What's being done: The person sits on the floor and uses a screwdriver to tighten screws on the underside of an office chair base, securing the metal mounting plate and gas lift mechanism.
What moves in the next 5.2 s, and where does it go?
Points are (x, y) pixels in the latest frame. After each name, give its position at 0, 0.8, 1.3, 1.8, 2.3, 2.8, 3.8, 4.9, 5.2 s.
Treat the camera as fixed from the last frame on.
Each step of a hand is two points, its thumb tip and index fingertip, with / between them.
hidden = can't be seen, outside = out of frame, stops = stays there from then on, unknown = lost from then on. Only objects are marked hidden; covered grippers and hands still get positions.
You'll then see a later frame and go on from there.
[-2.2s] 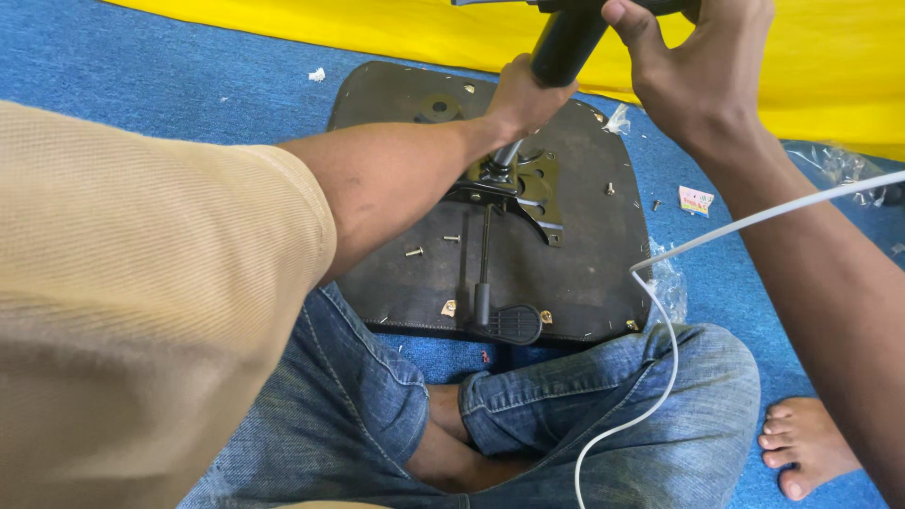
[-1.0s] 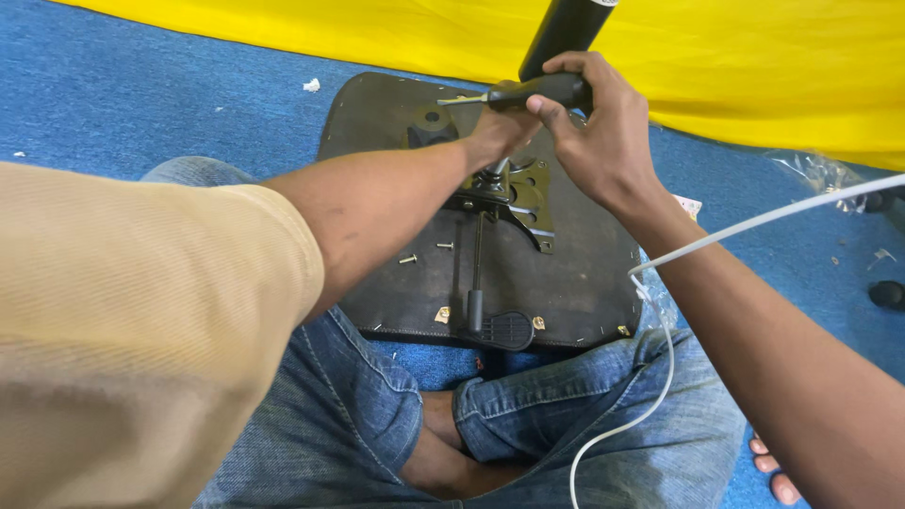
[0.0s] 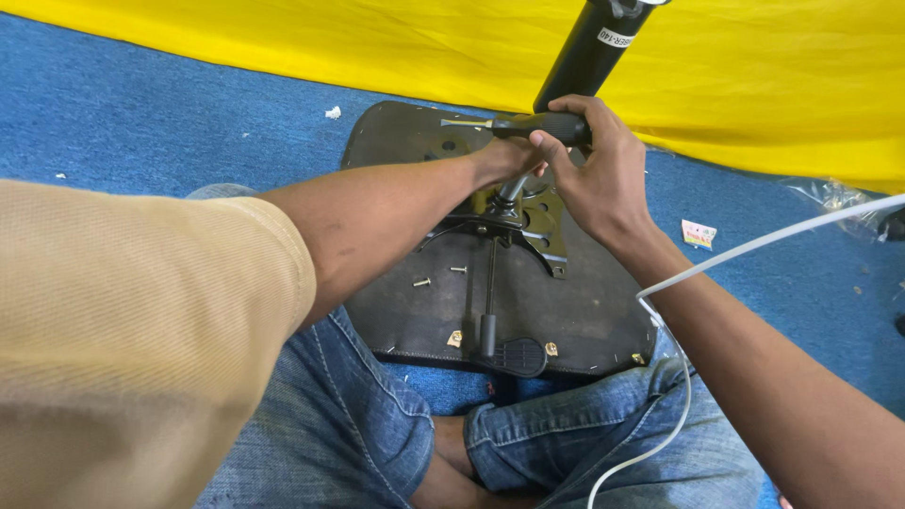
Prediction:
black-handled screwdriver: (523, 127) (524, 130) (520, 135) (518, 139) (518, 139) (538, 133) (610, 182) (612, 291) (620, 299)
left hand: (562, 141)/(547, 161) (555, 149)/(541, 168) (565, 145)/(556, 158) (552, 152)/(547, 159) (551, 154)/(544, 166) (561, 152)/(545, 168) (501, 220)/(500, 191) (538, 341)/(554, 333) (534, 344)/(552, 335)
right hand: (533, 136)/(558, 105) (532, 141)/(553, 110) (528, 145)/(551, 112) (529, 152)/(550, 117) (531, 149)/(554, 121) (563, 136)/(585, 113) (625, 160)/(658, 145) (621, 284)/(636, 257) (627, 290)/(643, 264)

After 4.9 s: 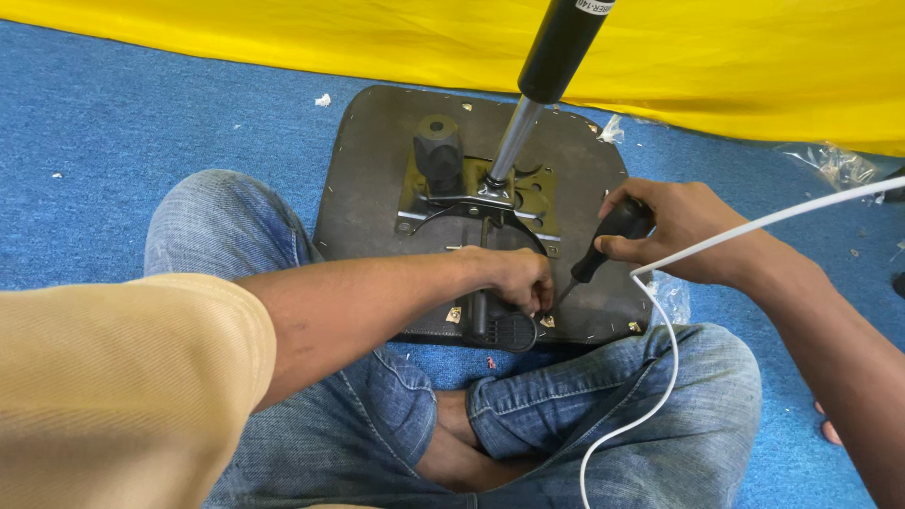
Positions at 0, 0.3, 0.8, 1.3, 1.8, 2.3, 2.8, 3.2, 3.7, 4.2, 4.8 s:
black-handled screwdriver: (594, 257) (601, 264) (611, 263) (608, 264) (593, 273) (599, 280) (594, 279) (582, 264) (578, 253) (580, 259) (575, 263)
right hand: (601, 249)/(617, 222) (607, 255)/(624, 228) (616, 256)/(637, 234) (613, 257)/(633, 235) (594, 272)/(605, 251) (588, 271)/(618, 267) (593, 275)/(607, 268) (587, 251)/(595, 250) (573, 237)/(580, 233) (577, 248)/(581, 236) (569, 245)/(583, 243)

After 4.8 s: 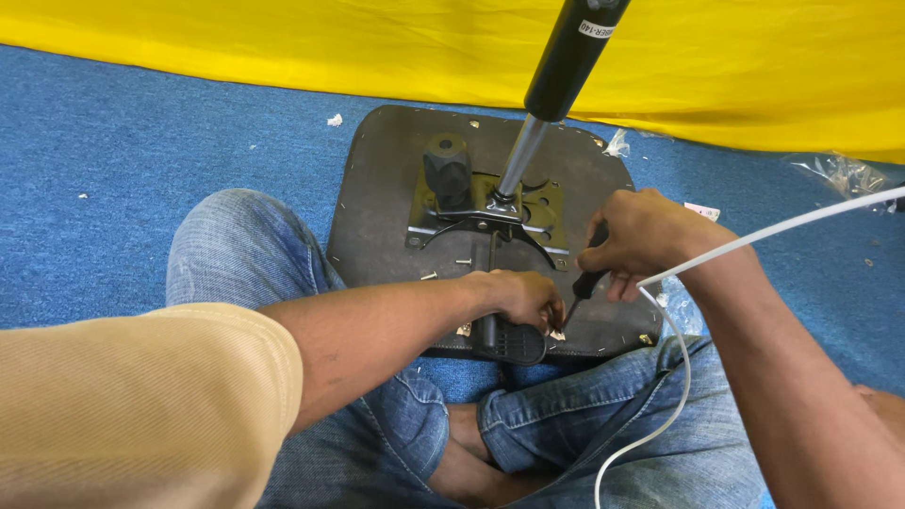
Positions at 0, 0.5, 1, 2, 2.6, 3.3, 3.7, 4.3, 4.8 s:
black-handled screwdriver: (587, 280) (593, 289) (583, 295) (585, 295) (583, 286) (583, 278) (585, 294) (579, 300) (577, 308)
left hand: (543, 336)/(559, 327) (541, 334)/(562, 327) (537, 339)/(556, 330) (552, 327)/(560, 328) (534, 320)/(557, 326) (544, 332)/(559, 333) (557, 354)/(556, 330) (544, 338)/(551, 337) (547, 338)/(558, 336)
right hand: (580, 263)/(594, 259) (593, 280)/(602, 269) (577, 291)/(586, 281) (584, 293)/(647, 299) (582, 276)/(631, 278) (579, 267)/(625, 270) (588, 283)/(620, 288) (578, 297)/(602, 290) (590, 319)/(589, 300)

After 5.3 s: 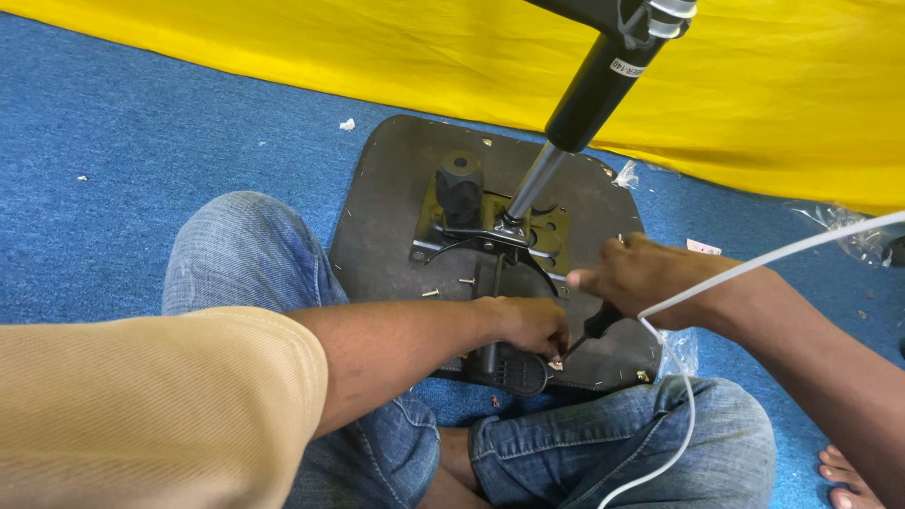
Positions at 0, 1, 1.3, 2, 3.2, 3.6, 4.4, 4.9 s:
right hand: (586, 283)/(621, 280) (600, 280)/(640, 302) (589, 316)/(605, 288) (602, 306)/(615, 291) (601, 299)/(613, 294) (603, 286)/(638, 300) (609, 299)/(647, 308) (606, 291)/(642, 308)

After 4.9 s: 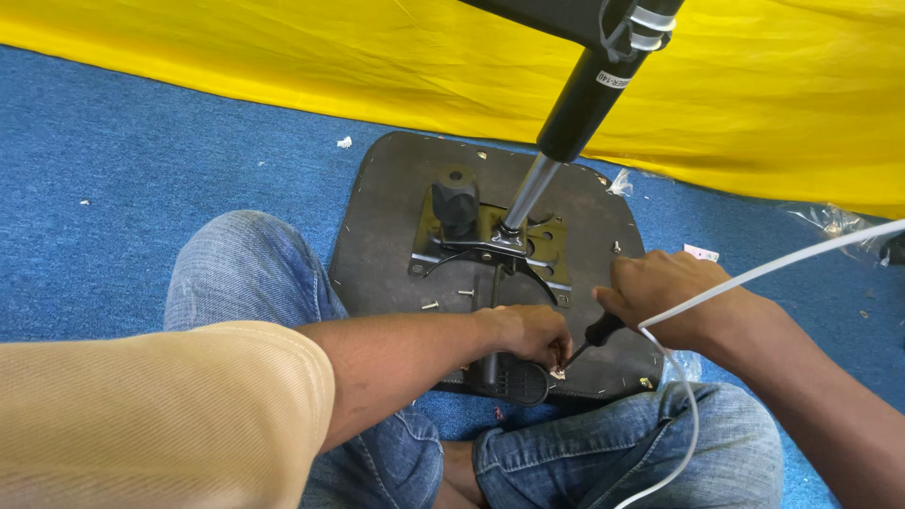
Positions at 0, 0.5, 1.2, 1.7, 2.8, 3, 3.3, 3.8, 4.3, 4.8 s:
right hand: (601, 296)/(637, 312) (596, 286)/(630, 316) (598, 296)/(637, 304) (595, 291)/(627, 295) (592, 324)/(589, 285) (585, 294)/(628, 296) (598, 309)/(611, 300) (602, 316)/(611, 313) (597, 312)/(614, 300) (602, 309)/(628, 307)

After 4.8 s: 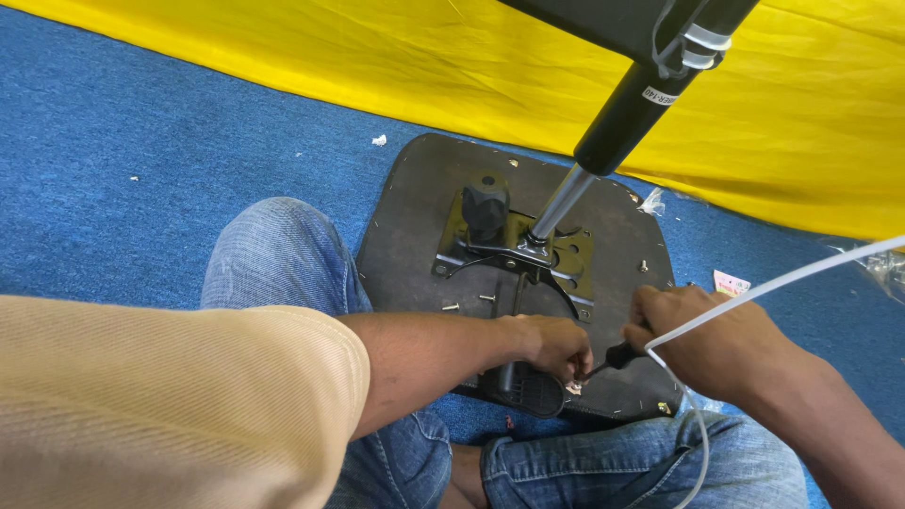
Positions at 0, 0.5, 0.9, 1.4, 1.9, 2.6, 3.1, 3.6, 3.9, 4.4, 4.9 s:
black-handled screwdriver: (622, 353) (624, 349) (618, 346) (613, 346) (613, 347) (617, 341) (611, 338) (624, 348) stops
right hand: (630, 331)/(656, 331) (632, 316)/(662, 326) (617, 310)/(646, 312) (605, 326)/(625, 298) (609, 338)/(617, 309) (613, 307)/(648, 307) (615, 307)/(637, 295) (626, 315)/(661, 319) (627, 338)/(628, 310) (618, 337)/(618, 323) (619, 330)/(640, 312)

